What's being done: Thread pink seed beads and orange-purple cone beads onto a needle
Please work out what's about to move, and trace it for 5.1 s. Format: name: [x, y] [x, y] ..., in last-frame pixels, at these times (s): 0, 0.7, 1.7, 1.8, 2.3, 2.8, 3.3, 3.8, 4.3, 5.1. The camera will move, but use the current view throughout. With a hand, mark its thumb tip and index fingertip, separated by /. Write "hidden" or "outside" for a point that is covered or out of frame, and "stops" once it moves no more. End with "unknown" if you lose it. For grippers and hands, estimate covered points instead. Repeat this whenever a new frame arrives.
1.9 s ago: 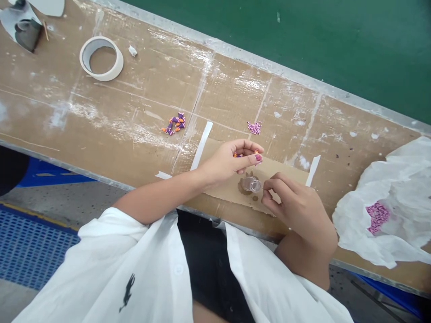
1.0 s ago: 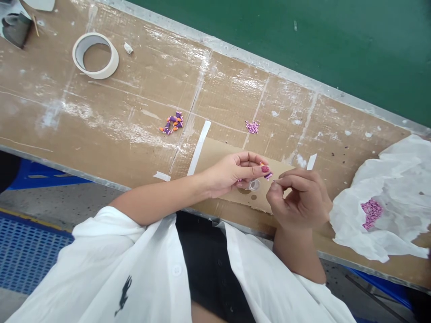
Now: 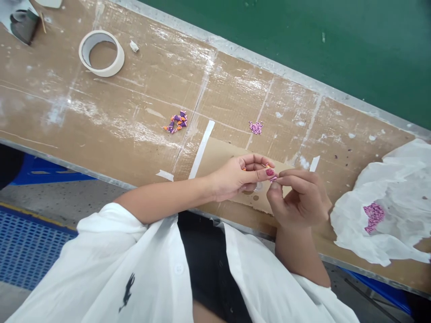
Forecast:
orange-purple cone bead: hidden hidden [233, 116] [248, 118] [274, 170] [261, 157] [262, 163] [268, 167] [275, 180] [276, 186]
handful of orange-purple cone beads: hidden hidden hidden hidden [246, 163] [242, 154] [245, 158] [248, 161] [255, 170] [257, 178]
left hand: [290, 173]/[269, 169] [293, 184]/[266, 184] [287, 167]/[251, 179] [280, 154]/[252, 168] [281, 170]/[268, 165] [271, 158]/[254, 159] [264, 163]/[258, 162] [279, 170]/[263, 170] [282, 181]/[270, 183] [277, 186]/[268, 190]
right hand: [271, 180]/[273, 186] [186, 130]/[185, 131] [227, 111]/[236, 120] [241, 108]/[249, 121] [275, 151]/[274, 164] [260, 139]/[258, 141] [264, 140]/[265, 144] [271, 168]/[271, 171] [278, 178]/[275, 181] [275, 184]/[277, 190]

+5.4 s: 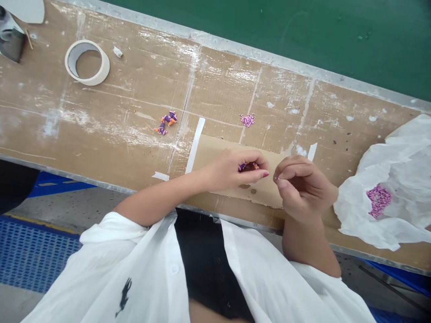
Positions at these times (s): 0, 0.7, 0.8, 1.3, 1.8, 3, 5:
orange-purple cone bead: [266, 171] [258, 153] [257, 154] [264, 173] [263, 175] hidden hidden
handful of orange-purple cone beads: [247, 167] [239, 149] [240, 149] [249, 165] [245, 166] hidden hidden
left hand: [269, 173]/[260, 178] [268, 152]/[255, 153] [275, 154]/[256, 155] [289, 176]/[261, 174] [288, 176]/[261, 174] [272, 218]/[245, 203] [270, 149]/[248, 154]
right hand: [274, 178]/[278, 186] [259, 182]/[259, 188] [262, 180]/[262, 187] [268, 178]/[274, 185] [265, 177]/[267, 185] [173, 125]/[177, 125] [260, 131]/[264, 135]

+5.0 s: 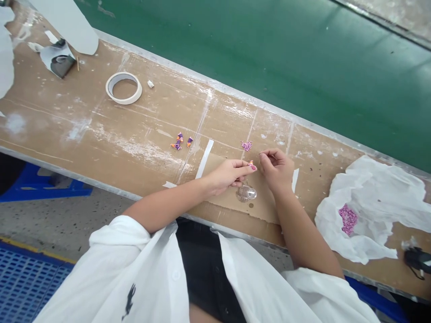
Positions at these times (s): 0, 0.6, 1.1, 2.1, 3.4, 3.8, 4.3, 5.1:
orange-purple cone bead: [253, 165] [259, 171] [262, 177] [255, 167] [262, 188] [262, 186] [264, 183] hidden
handful of orange-purple cone beads: hidden hidden [246, 175] [239, 170] hidden [248, 181] [248, 179] [238, 167]
left hand: [269, 169]/[251, 172] [276, 179]/[257, 179] [272, 183]/[256, 181] [270, 167]/[253, 171] [285, 186]/[255, 187] [288, 190]/[257, 188] [283, 191]/[263, 186] [272, 184]/[249, 191]
right hand: [258, 155]/[261, 158] [262, 177]/[263, 176] [262, 181]/[265, 182] [258, 196]/[258, 201] [261, 190]/[263, 195] [263, 190]/[264, 194] [271, 190]/[276, 192] [197, 140]/[196, 143]

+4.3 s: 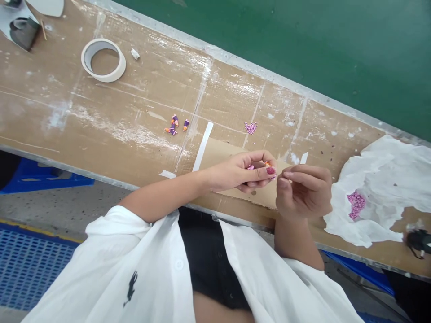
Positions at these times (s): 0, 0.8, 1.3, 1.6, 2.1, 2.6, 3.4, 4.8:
orange-purple cone bead: [186, 126] [185, 124] [259, 141] [253, 141] [250, 141] [268, 175] [275, 184] [266, 166]
handful of orange-purple cone beads: [251, 167] [240, 153] [234, 146] [234, 144] [240, 154] [246, 165] [253, 173] [246, 159]
left hand: [295, 180]/[269, 174] [283, 173]/[252, 180] [274, 139]/[258, 140] [270, 138]/[248, 145] [257, 138]/[247, 143] [290, 177]/[267, 174] [279, 186]/[267, 186] [284, 165]/[265, 165]
right hand: [278, 177]/[283, 180] [194, 123]/[194, 127] [264, 145]/[262, 149] [263, 144]/[264, 149] [254, 143]/[255, 149] [276, 168]/[271, 171] [273, 180]/[276, 188] [269, 171]/[272, 179]

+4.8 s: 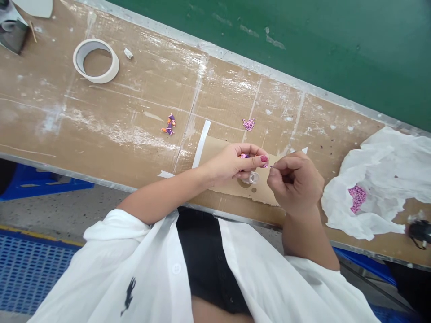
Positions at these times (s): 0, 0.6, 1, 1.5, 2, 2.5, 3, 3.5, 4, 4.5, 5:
orange-purple cone bead: hidden hidden hidden hidden hidden [173, 122] [227, 98] [259, 149] [248, 146] [258, 153] [266, 166]
handful of orange-purple cone beads: [244, 156] [243, 160] [247, 159] [247, 154] [237, 174] [235, 175] [237, 160] [238, 149] [235, 144] [238, 150] [244, 159]
left hand: [283, 161]/[264, 161] [286, 173]/[263, 167] [290, 174]/[266, 167] [279, 168]/[274, 158] [282, 149]/[261, 171] [279, 156]/[254, 172] [243, 108]/[236, 139] [267, 146]/[257, 149] [250, 145]/[247, 142] [267, 154]/[261, 152] [286, 162]/[268, 166]
right hand: [268, 168]/[272, 175] [265, 174]/[263, 176] [270, 174]/[273, 178] [266, 132]/[263, 135] [180, 123]/[170, 112] [183, 127]/[178, 118] [217, 102]/[223, 111] [261, 145]/[260, 153] [253, 125]/[252, 129] [276, 128]/[275, 139] [275, 162]/[275, 165]

